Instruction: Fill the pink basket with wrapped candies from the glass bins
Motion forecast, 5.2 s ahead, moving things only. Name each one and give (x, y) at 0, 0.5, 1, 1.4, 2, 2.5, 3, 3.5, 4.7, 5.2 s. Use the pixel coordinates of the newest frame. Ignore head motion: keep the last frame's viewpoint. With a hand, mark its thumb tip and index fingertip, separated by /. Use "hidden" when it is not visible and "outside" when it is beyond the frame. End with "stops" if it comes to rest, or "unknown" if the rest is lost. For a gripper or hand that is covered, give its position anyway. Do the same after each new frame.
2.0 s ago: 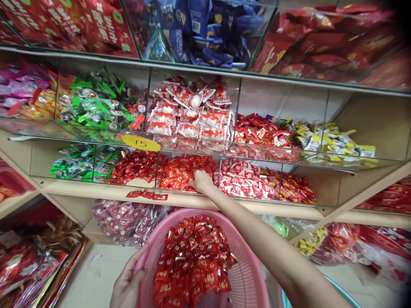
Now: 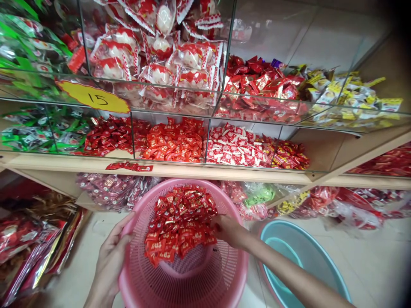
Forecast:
orange-red wrapped candy: hidden hidden hidden hidden (174, 145) (175, 160) (217, 225) (212, 227) hidden hidden
right hand: (217, 232)/(211, 231) (212, 240)/(210, 234) (218, 234)/(211, 229) (186, 164)/(185, 163) (173, 149)/(173, 142) (182, 166)/(180, 159) (224, 229)/(219, 227) (219, 232)/(212, 232) (178, 153)/(182, 152) (179, 151)/(184, 150)

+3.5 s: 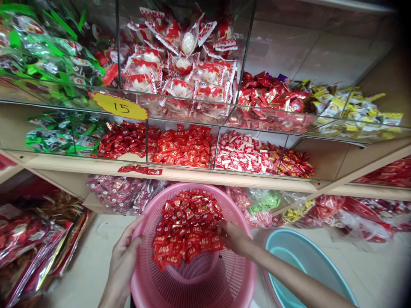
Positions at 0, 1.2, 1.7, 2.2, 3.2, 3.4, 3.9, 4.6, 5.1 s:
orange-red wrapped candy: hidden hidden (189, 153) (200, 162) (220, 237) hidden hidden hidden hidden
orange-red wrapped candy: hidden hidden hidden hidden hidden hidden hidden (200, 183) (219, 222)
right hand: (226, 237)/(219, 237) (187, 157)/(191, 157) (188, 156)/(192, 155) (200, 165)/(204, 173) (226, 235)/(224, 239) (215, 213)/(217, 219) (191, 154)/(189, 156) (198, 187)/(195, 178) (222, 232)/(221, 228)

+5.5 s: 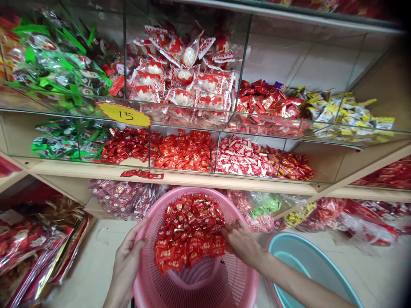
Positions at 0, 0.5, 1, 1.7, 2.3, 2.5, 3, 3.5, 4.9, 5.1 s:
orange-red wrapped candy: hidden hidden (194, 150) (210, 203) (209, 232) hidden hidden hidden hidden hidden
orange-red wrapped candy: hidden hidden hidden hidden hidden hidden hidden (189, 155) (201, 233) (202, 234)
right hand: (227, 240)/(224, 236) (207, 193)/(207, 193) (196, 158)/(194, 153) (212, 208)/(204, 199) (215, 245)/(206, 229) (210, 247)/(204, 227) (194, 159)/(189, 161) (192, 165)/(189, 161) (202, 234)/(204, 238) (203, 234)/(206, 238)

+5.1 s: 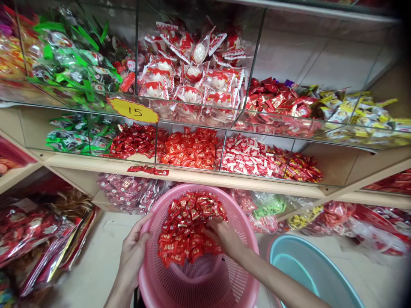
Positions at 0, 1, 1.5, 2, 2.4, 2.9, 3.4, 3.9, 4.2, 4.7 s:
orange-red wrapped candy: hidden hidden (194, 153) (210, 192) (219, 201) (229, 206) (223, 216) (230, 217) (244, 213) (238, 213)
right hand: (206, 230)/(208, 234) (201, 160)/(195, 163) (194, 158)/(193, 155) (209, 199)/(211, 195) (216, 210)/(218, 203) (225, 213)/(223, 204) (229, 227)/(228, 202) (235, 226)/(246, 203) (249, 221)/(261, 198) (247, 214)/(242, 199)

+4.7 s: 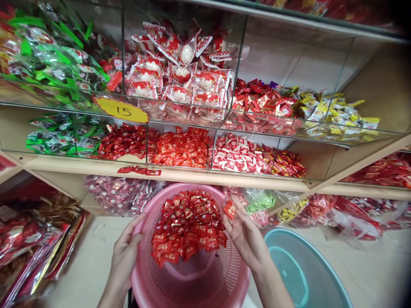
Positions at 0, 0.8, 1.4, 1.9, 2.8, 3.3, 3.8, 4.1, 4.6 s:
orange-red wrapped candy: (229, 210) (187, 222) (180, 226) (177, 229) hidden hidden hidden hidden hidden
orange-red wrapped candy: hidden hidden hidden hidden (180, 158) (189, 157) (194, 216) (179, 232) (173, 239)
right hand: (237, 210)/(233, 196) (200, 234)/(182, 212) (192, 234)/(176, 217) (188, 237)/(172, 221) (179, 156)/(182, 161) (186, 150)/(188, 157) (197, 213)/(199, 210) (182, 234)/(183, 230) (174, 242)/(174, 241)

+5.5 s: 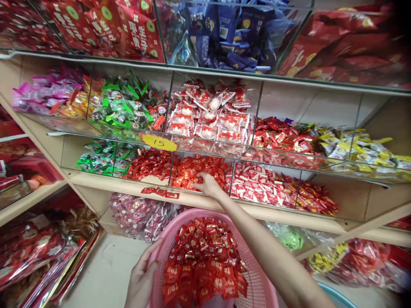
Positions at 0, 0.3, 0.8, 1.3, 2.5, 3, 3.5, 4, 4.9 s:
pink plastic basket: (211, 281) (211, 280) (210, 281) (212, 287) (212, 291) (211, 284) (212, 279) (211, 278) (209, 285)
orange-red wrapped candy: hidden (202, 178) (207, 174) (195, 204) (174, 271) hidden hidden hidden hidden
orange-red wrapped candy: hidden hidden hidden hidden hidden hidden (198, 181) (205, 184) (225, 242)
right hand: (194, 186)/(195, 177) (201, 180)/(198, 178) (208, 173)/(204, 172) (205, 204)/(200, 205) (179, 276)/(174, 279) (196, 191)/(193, 191) (196, 183)/(195, 181) (201, 187)/(201, 178) (227, 232)/(223, 237)

